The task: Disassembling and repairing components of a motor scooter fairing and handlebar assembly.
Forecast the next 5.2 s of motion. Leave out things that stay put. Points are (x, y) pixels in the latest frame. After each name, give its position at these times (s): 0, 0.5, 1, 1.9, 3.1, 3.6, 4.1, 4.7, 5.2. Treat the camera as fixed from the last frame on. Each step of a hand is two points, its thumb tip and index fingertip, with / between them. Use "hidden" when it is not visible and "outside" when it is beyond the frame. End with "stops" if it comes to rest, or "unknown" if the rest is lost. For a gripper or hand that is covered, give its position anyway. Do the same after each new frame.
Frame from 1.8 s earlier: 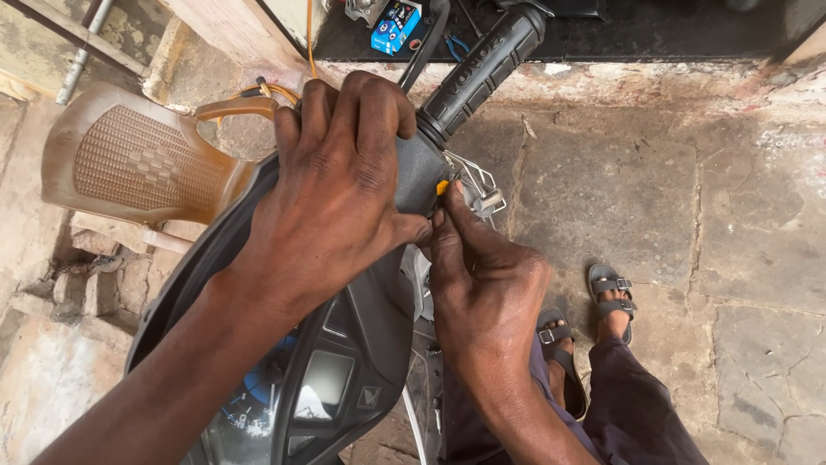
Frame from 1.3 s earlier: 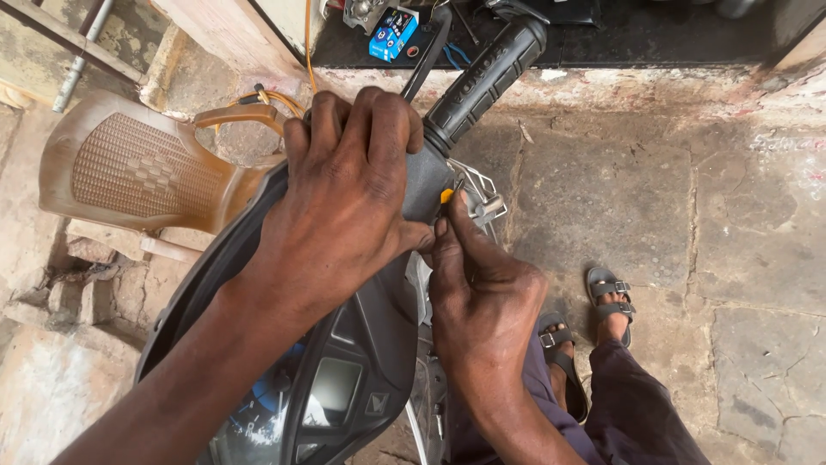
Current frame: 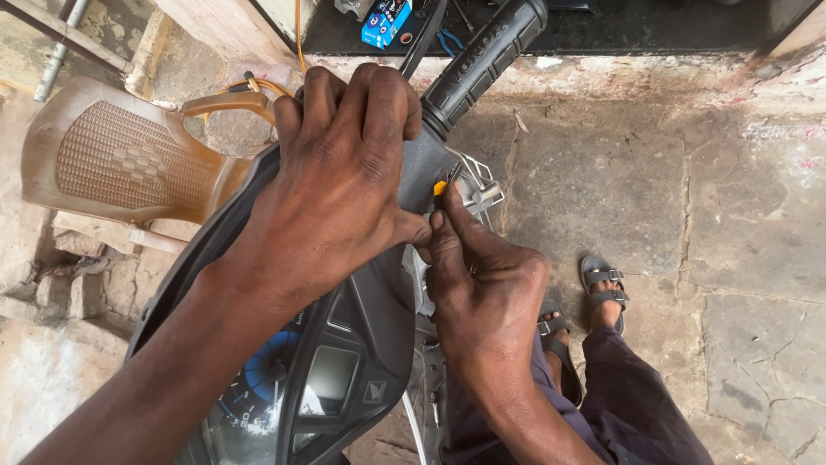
yellow utility knife: (439, 191) (433, 197) (432, 198) (430, 203) (438, 198) (459, 197) (518, 173) (506, 163) (511, 168)
left hand: (427, 233)/(402, 118) (421, 238)/(404, 117) (425, 241)/(405, 122) (423, 246)/(408, 122) (431, 246)/(414, 123) (428, 236)/(407, 99) (479, 197)/(412, 62) (511, 206)/(437, 69) (503, 205)/(431, 80)
right hand: (435, 224)/(442, 194) (432, 227)/(438, 198) (430, 231)/(436, 201) (431, 232)/(436, 197) (440, 231)/(446, 193) (467, 232)/(474, 186) (507, 181)/(507, 156) (505, 184)/(507, 143) (510, 189)/(514, 141)

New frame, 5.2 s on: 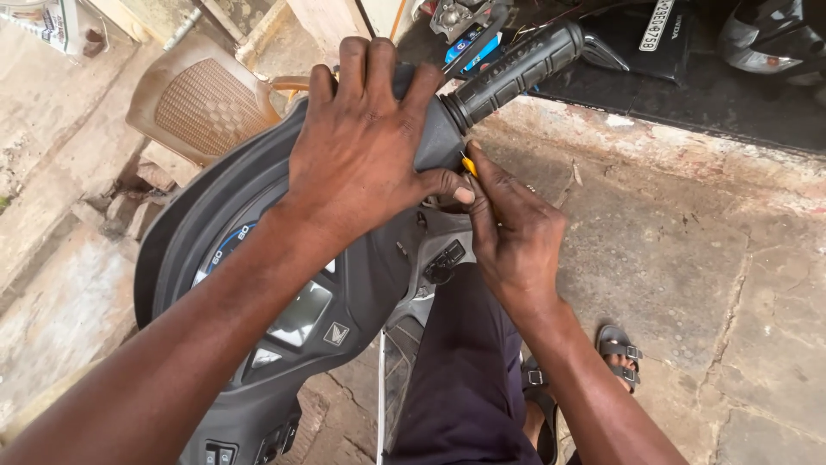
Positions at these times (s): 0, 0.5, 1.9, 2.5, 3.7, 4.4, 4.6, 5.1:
yellow utility knife: (470, 168) (468, 168) (458, 172) (456, 177) (459, 177) (456, 182) stops
left hand: (461, 201)/(419, 78) (463, 210)/(421, 79) (447, 185)/(426, 60) (448, 198)/(420, 62) (456, 218)/(427, 60) (455, 205)/(430, 60) (454, 211)/(430, 63) (444, 186)/(428, 63)
right hand: (466, 186)/(477, 145) (467, 187)/(474, 145) (471, 203)/(470, 150) (470, 203)/(467, 156) (475, 209)/(469, 163) stops

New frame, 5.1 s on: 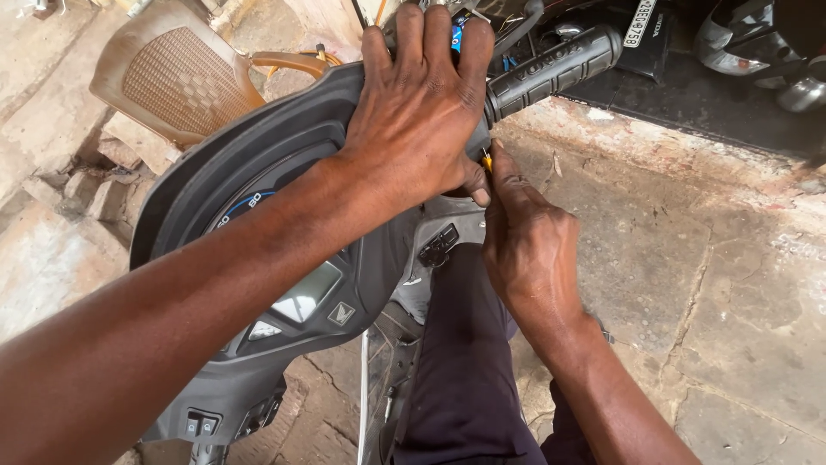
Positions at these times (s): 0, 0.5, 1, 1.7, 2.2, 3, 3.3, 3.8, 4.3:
right hand: (501, 190)/(500, 143) (500, 191)/(496, 148) (501, 192)/(497, 143) (503, 185)/(498, 148) (506, 184)/(501, 138) (504, 190)/(503, 140) (515, 201)/(506, 143) (520, 190)/(509, 132) (525, 191)/(506, 143)

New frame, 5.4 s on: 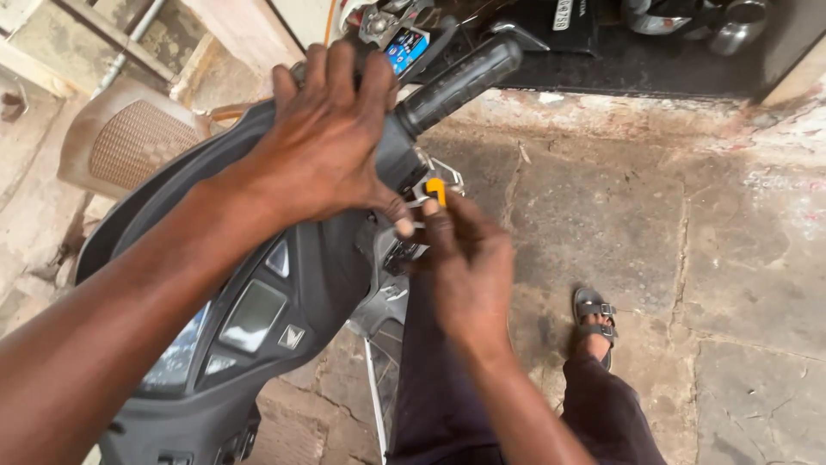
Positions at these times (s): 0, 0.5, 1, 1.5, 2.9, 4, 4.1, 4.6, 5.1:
yellow utility knife: (435, 195) (414, 188) (408, 184) (406, 179) (384, 182) stops
left hand: (399, 229)/(382, 97) (392, 220)/(383, 112) (387, 218)/(384, 111) (378, 213)/(369, 100) (335, 130)/(316, 74) (336, 127)/(313, 77) (337, 127)/(312, 78) (335, 126)/(312, 80) (341, 125)/(311, 72)
right hand: (427, 211)/(423, 193) (408, 192)/(406, 176) (401, 189)/(407, 179) (399, 188)/(397, 189) (377, 191)/(373, 205) (373, 193)/(370, 203) (374, 194)/(370, 206) (375, 196)/(370, 203) (377, 195)/(373, 211)

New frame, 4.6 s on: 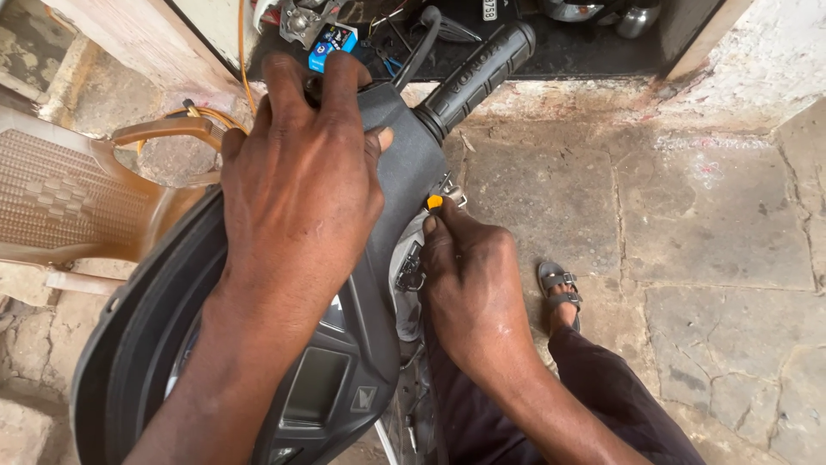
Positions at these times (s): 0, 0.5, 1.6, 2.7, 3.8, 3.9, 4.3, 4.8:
yellow utility knife: (434, 205) (436, 206) (532, 217) (519, 203) (498, 197) (495, 199) stops
left hand: (377, 140)/(349, 83) (383, 139)/(345, 73) (458, 147)/(416, 67) (501, 237)/(460, 61) (504, 230)/(466, 66) (494, 226)/(465, 66) (481, 219)/(453, 72) (477, 209)/(458, 69)
right hand: (433, 222)/(417, 228) (436, 219)/(423, 238) (534, 233)/(515, 228) (520, 220)/(517, 187) (516, 234)/(515, 183) (514, 237)/(514, 184) stops

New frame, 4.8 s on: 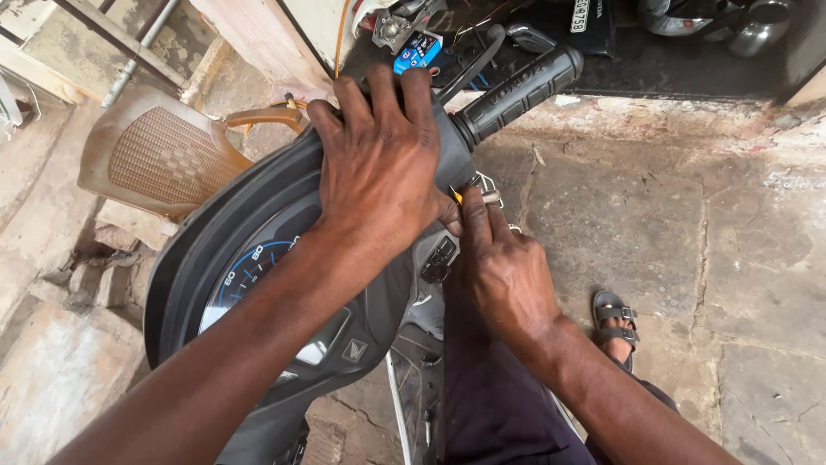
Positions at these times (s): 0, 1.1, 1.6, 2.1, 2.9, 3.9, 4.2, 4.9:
yellow utility knife: (458, 198) (449, 192) (451, 197) (454, 195) (457, 193) (457, 197) (472, 226) (516, 182)
left hand: (440, 207)/(413, 82) (478, 217)/(438, 191) (453, 211)/(462, 188) (450, 214)/(461, 187) (448, 210)/(462, 188) (466, 214)/(455, 185) (508, 241)/(505, 206) (513, 206)/(528, 191)
right hand: (473, 240)/(475, 185) (450, 230)/(459, 225) (460, 235)/(461, 231) (465, 241)/(466, 244) (481, 240)/(481, 251) (490, 226)/(488, 227) (482, 250)/(477, 250) (519, 198)/(497, 210)

